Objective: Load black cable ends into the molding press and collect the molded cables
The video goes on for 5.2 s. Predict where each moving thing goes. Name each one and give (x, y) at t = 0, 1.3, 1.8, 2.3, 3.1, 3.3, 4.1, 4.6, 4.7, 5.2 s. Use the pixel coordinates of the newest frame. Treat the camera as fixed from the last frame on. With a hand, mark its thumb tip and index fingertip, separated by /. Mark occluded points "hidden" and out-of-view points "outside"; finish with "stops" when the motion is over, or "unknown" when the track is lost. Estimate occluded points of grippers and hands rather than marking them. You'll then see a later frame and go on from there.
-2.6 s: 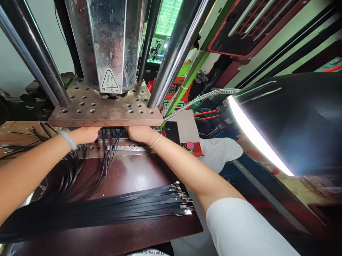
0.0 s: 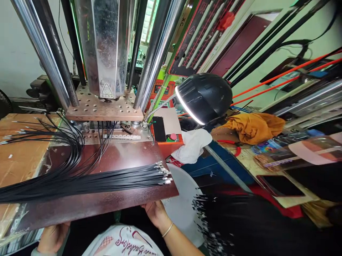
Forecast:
slotted metal jig bar: (126, 137) (126, 137) (126, 137) (125, 135) (124, 164) stops
small bunch of black cables: hidden hidden hidden hidden (143, 155) (141, 154) (108, 153) (99, 145) (100, 146) (116, 171)

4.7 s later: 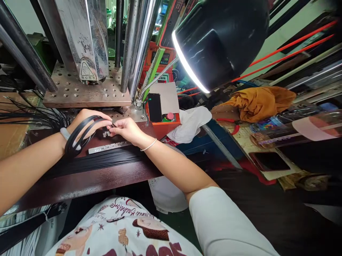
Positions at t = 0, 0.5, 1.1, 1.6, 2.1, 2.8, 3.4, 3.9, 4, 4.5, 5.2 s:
slotted metal jig bar: (110, 147) (110, 147) (112, 145) (120, 143) (120, 144) (115, 144) (119, 144) (114, 146) stops
small bunch of black cables: (83, 129) (104, 155) (105, 162) (112, 165) (113, 166) (112, 164) (113, 165) (110, 167) (110, 167) (105, 168) (109, 165)
left hand: (111, 122)/(110, 122) (106, 133)/(111, 136) (103, 138)/(111, 141) (110, 145)/(116, 148) (112, 148)/(116, 150) (103, 144)/(108, 145) (106, 148)/(112, 148) (98, 139)/(103, 140) (96, 138)/(102, 139) (98, 142)/(101, 144) (96, 143)/(103, 145)
right hand: (108, 132)/(108, 129) (124, 135)/(118, 136) (122, 146)/(116, 150) (130, 137)/(125, 139) (128, 141)/(122, 145) (129, 145)/(121, 143) (130, 143)/(122, 142) (127, 158)/(130, 162) (125, 158)/(128, 161) (129, 159)/(130, 162) (140, 132)/(135, 130)

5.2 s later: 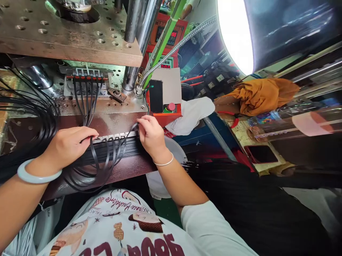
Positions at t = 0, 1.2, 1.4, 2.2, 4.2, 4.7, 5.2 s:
slotted metal jig bar: (114, 137) (114, 137) (114, 137) (114, 137) (104, 142) (83, 76) hidden
slotted metal jig bar: (85, 78) (85, 78) (85, 78) (85, 103) (105, 110) stops
small bunch of black cables: (87, 107) (87, 107) (87, 107) (95, 126) hidden hidden hidden
small bunch of black cables: (107, 162) (102, 162) (102, 162) (102, 162) (111, 165) (85, 109) (81, 109)
left hand: (91, 136)/(99, 138) (61, 110)/(67, 108) (51, 116)/(46, 117) (84, 110)/(79, 109) unknown
right hand: (141, 124)/(134, 122) (135, 125)/(132, 123) (129, 122)/(128, 121) (96, 94)/(105, 105) (127, 135)/(128, 134) (110, 81)/(104, 79) (104, 92)/(98, 87)

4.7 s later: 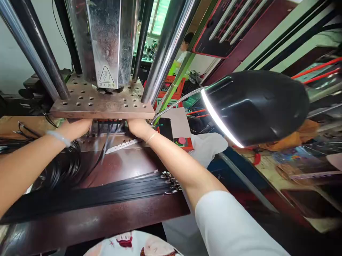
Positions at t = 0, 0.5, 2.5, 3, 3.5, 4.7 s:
slotted metal jig bar: (123, 146) (123, 146) (123, 146) (123, 146) (119, 148) (135, 153)
right hand: (127, 122)/(123, 119) (122, 129)/(117, 125) (162, 212)/(154, 207) (146, 251)/(147, 246) (128, 147)/(128, 147) (181, 157)/(181, 152)

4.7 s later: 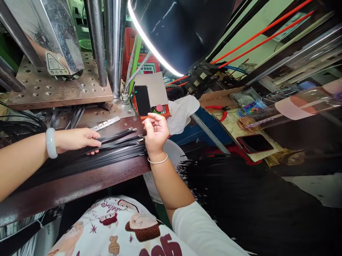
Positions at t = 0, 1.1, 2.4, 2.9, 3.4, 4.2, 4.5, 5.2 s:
slotted metal jig bar: (105, 124) (105, 124) (105, 124) (99, 151) (94, 153) (95, 151) stops
small bunch of black cables: (107, 139) (97, 140) (70, 144) (98, 166) (89, 170) (88, 173) (96, 172) (97, 172)
left hand: (107, 149)/(98, 150) (98, 141)/(96, 142) (90, 131)/(94, 130) (90, 148)/(96, 149) (92, 150)/(95, 151) (83, 141)/(89, 143) (85, 144)/(93, 146) (83, 157)/(92, 157)
right hand: (147, 119)/(148, 115) (111, 136)/(108, 133) (93, 137)/(95, 140) (105, 144)/(101, 146) (107, 149)/(103, 152) (126, 135)/(122, 136) (114, 142)/(112, 143) (112, 147)/(107, 153)

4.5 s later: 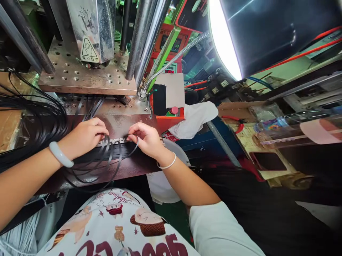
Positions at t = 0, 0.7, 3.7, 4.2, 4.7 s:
slotted metal jig bar: hidden hidden (93, 79) (93, 79) (103, 95)
small bunch of black cables: (108, 162) (109, 162) (110, 162) (115, 152) (115, 152)
white plastic runner: hidden hidden (94, 73) (94, 73) (103, 90)
left hand: (103, 133)/(108, 137) (100, 146)/(108, 147) unknown
right hand: (130, 135)/(128, 136) (127, 140)/(120, 145) (135, 135)/(129, 138) (128, 106)/(124, 101) (113, 81)/(113, 84)

